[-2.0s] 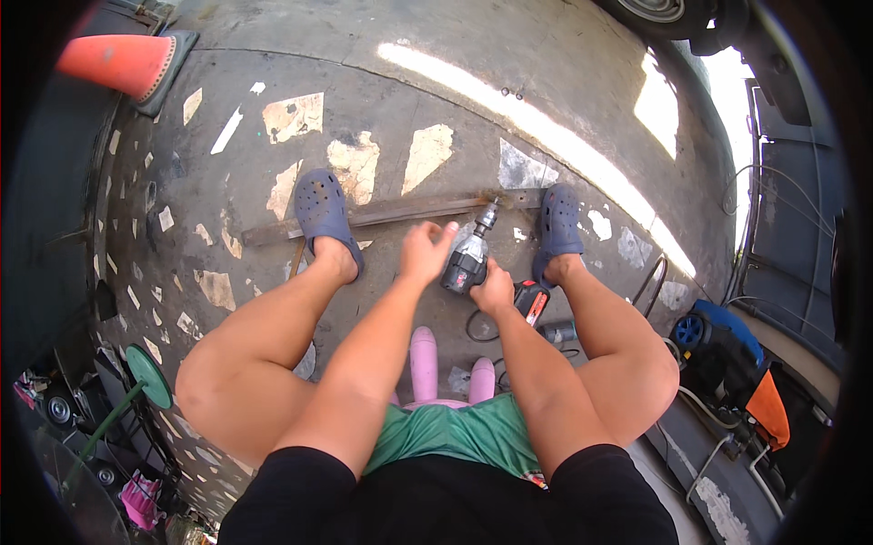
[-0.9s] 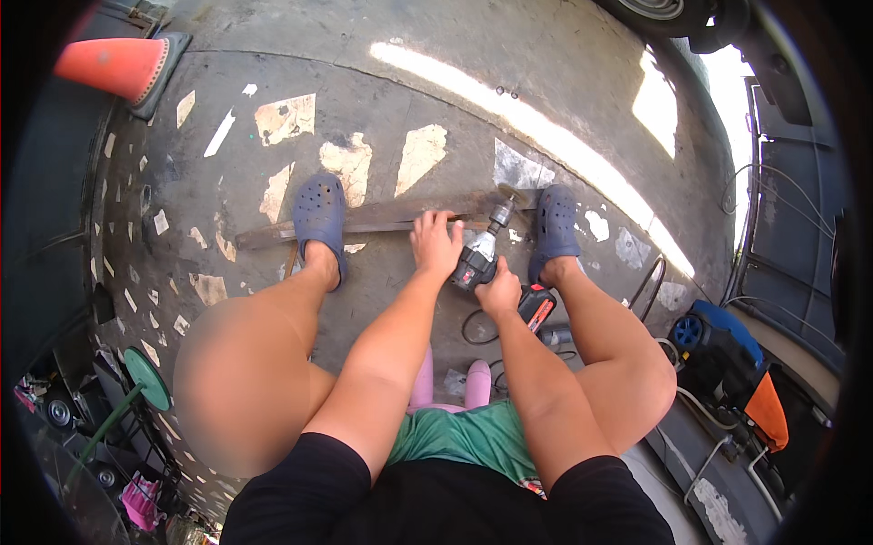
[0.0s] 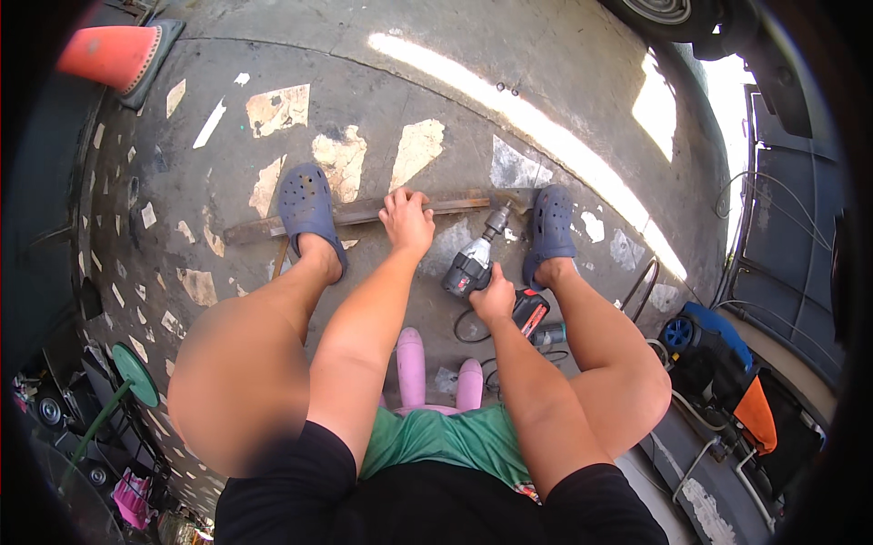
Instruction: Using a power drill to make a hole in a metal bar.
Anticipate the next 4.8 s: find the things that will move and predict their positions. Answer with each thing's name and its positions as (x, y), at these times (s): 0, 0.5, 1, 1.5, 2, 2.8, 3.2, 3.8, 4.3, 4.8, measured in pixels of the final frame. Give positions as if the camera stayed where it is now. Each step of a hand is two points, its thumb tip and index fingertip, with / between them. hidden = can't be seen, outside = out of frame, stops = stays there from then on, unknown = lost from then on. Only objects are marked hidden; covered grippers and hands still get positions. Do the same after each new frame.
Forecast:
cordless power drill: (472, 267) (469, 257) (474, 255) (471, 253) (475, 264) (472, 262) (458, 261) stops
left hand: (430, 213)/(423, 202) (484, 237)/(467, 240) (493, 236)/(471, 235) (483, 225)/(463, 230) (429, 217)/(431, 198) (472, 230)/(455, 231) (475, 255)/(447, 251) (470, 253)/(448, 249) (465, 252)/(441, 250) (465, 251)/(441, 253)
right hand: (473, 290)/(491, 264) (463, 288)/(476, 270) (465, 281)/(478, 266) (464, 281)/(483, 255) (476, 288)/(495, 263) (468, 288)/(489, 265) (452, 294)/(466, 274) (454, 292)/(463, 272) (454, 293)/(464, 282) (454, 292)/(466, 283)

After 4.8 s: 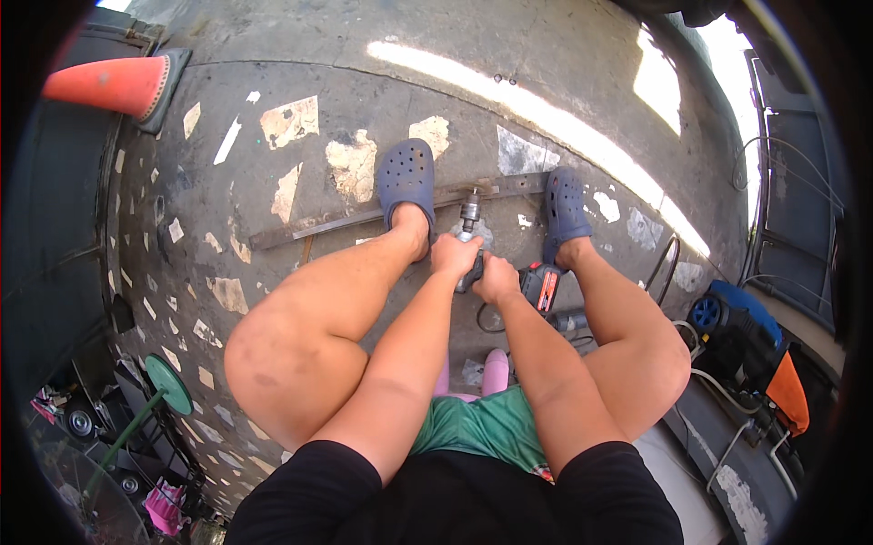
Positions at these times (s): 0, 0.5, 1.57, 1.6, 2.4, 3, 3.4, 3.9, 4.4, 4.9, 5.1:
cordless power drill: (471, 253) (473, 255) (482, 246) (484, 245) (480, 292) (481, 290) (471, 290) (467, 270) (489, 275) (487, 271) (483, 269)
thin rusty metal bar: (385, 210) (385, 210) (385, 210) (385, 210) (373, 213) (377, 211) (385, 207) (395, 203) (404, 205) stops
left hand: (480, 240)/(458, 244) (484, 242)/(461, 245) (491, 230)/(469, 238) (492, 227)/(472, 235) (388, 224)/(387, 211) (382, 217)/(389, 203) (399, 218)/(389, 204) (454, 244)/(443, 247) (433, 206)/(433, 194) stops
right hand: (474, 282)/(485, 273) (472, 282)/(484, 269) (485, 273)/(497, 255) (486, 270)/(500, 251) (490, 308)/(497, 296) (488, 306)/(498, 297) (482, 300)/(487, 283) (477, 291)/(482, 272) (491, 291)/(498, 279) (490, 289)/(498, 274) (486, 286)/(495, 271)

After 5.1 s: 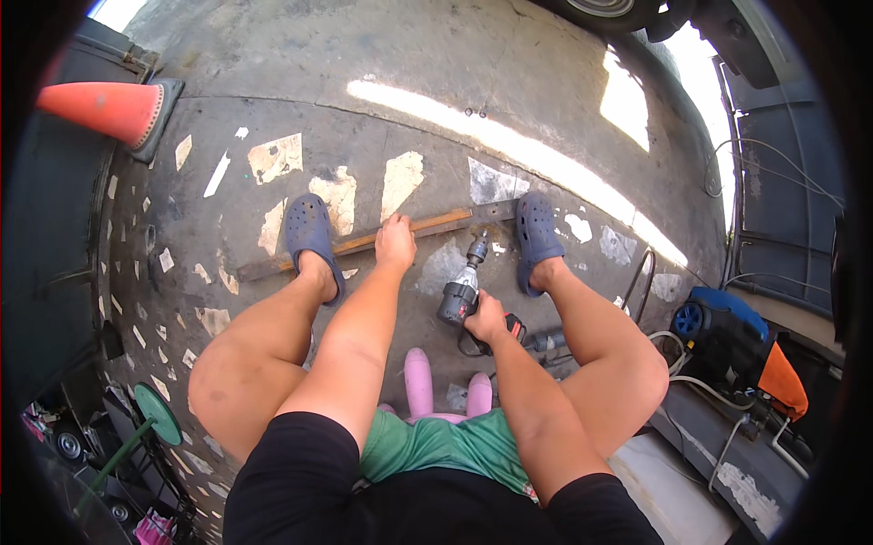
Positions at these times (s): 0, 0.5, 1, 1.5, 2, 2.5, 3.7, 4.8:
cordless power drill: (461, 296) (447, 271) (453, 274) (456, 269) (458, 269) (462, 272) (451, 281) (453, 267)
left hand: (411, 233)/(407, 223) (457, 257)/(433, 259) (465, 264)/(442, 265) (470, 261)/(444, 258) (470, 261)/(443, 257) (473, 263)/(446, 256) (461, 272)/(439, 273) (462, 258)/(434, 258)
right hand: (464, 311)/(473, 297) (451, 298)/(459, 285) (458, 298)/(468, 277) (455, 295)/(468, 277) (454, 295)/(468, 279) (457, 295)/(471, 281) (456, 303)/(467, 291) (454, 292)/(466, 282)

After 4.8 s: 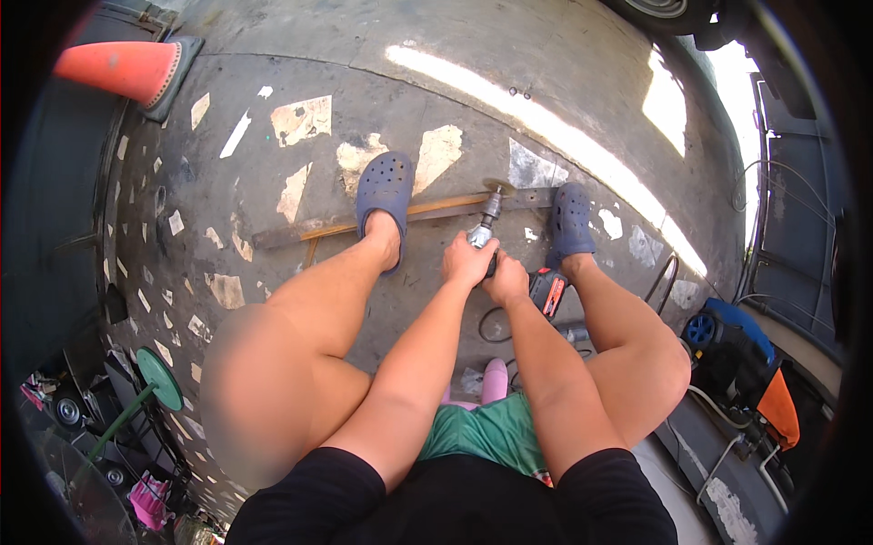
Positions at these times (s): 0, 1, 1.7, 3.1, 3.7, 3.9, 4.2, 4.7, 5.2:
cordless power drill: (483, 249) (474, 263) (485, 256) (473, 266) (466, 259) (459, 263) (456, 266) (464, 263) (470, 264)
left hand: (495, 242)/(464, 238) (486, 256)/(459, 254) (494, 251)/(467, 249) (481, 255)/(454, 260) (471, 248)/(447, 257) (467, 248)/(442, 257) (465, 250)/(441, 260) (472, 252)/(446, 261) (476, 257)/(445, 262)
right hand: (481, 276)/(494, 266) (475, 290)/(488, 273) (480, 284)/(493, 276) (478, 291)/(488, 279) stops

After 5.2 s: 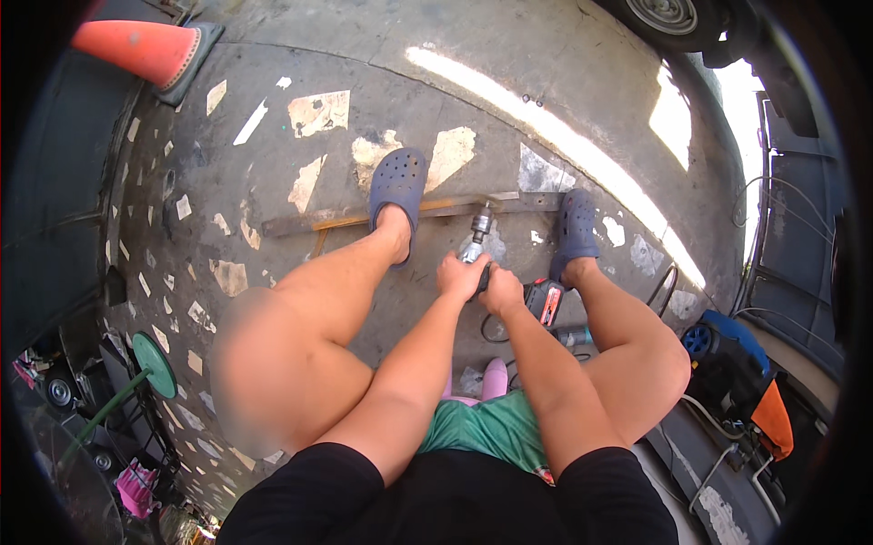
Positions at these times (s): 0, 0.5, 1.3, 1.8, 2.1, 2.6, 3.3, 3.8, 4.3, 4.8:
cordless power drill: (476, 263) (464, 262) (458, 266) (456, 264) (456, 267) (475, 257) (482, 273) (483, 274) (501, 283) (503, 289)
thin rusty metal bar: (411, 208) (411, 208) (411, 208) (411, 208) (411, 208) (411, 208) (412, 209) (432, 153) (413, 208) (426, 210)
left hand: (483, 256)/(452, 260) (472, 251)/(444, 258) (464, 252)/(444, 262) (462, 251)/(442, 262) (462, 252)/(442, 263) (486, 247)/(458, 252) (435, 211)/(432, 196) (425, 163)/(419, 158) (380, 205)/(377, 209) (389, 212)/(387, 215)
right hand: (476, 289)/(486, 280) (473, 286)/(481, 277) (472, 287)/(478, 280) (473, 281)/(477, 276) (476, 278)/(476, 276) (482, 281)/(488, 276) (474, 291)/(483, 289) (476, 293)/(486, 289) (496, 302)/(500, 294) (498, 305)/(503, 292)

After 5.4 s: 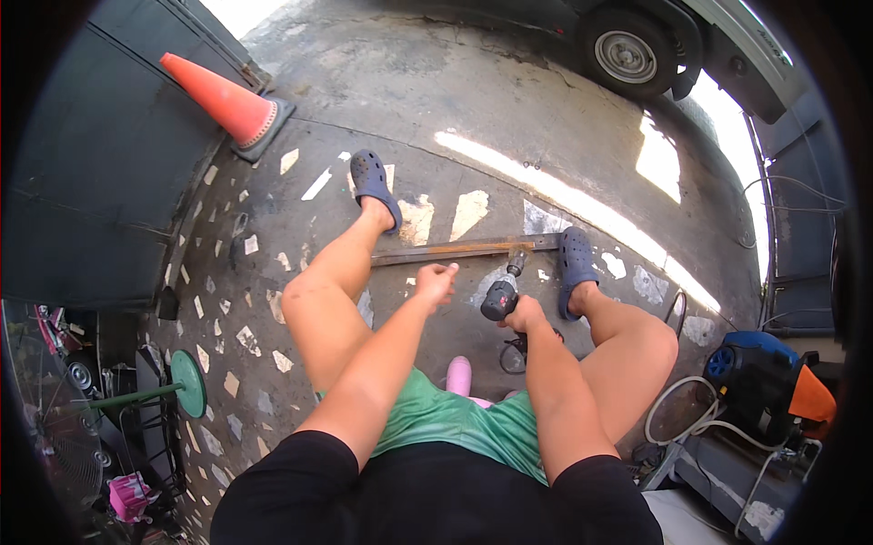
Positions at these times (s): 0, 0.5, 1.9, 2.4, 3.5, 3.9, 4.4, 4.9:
cordless power drill: (502, 297) (461, 315) (446, 303) (449, 302) (454, 307) (443, 310) (450, 310) (464, 312)
left hand: (457, 264)/(452, 274) (472, 298)/(455, 303) (449, 290)/(435, 296) (452, 287)/(440, 295) (457, 295)/(444, 303) (447, 294)/(435, 303) (461, 299)/(441, 303) (470, 300)/(452, 304)
right hand: (499, 323)/(511, 313) (477, 334)/(476, 313) (451, 319)/(457, 307) (455, 317)/(460, 306) (455, 326)/(465, 313) (455, 320)/(458, 311) (455, 331)/(466, 318) (470, 329)/(480, 317)

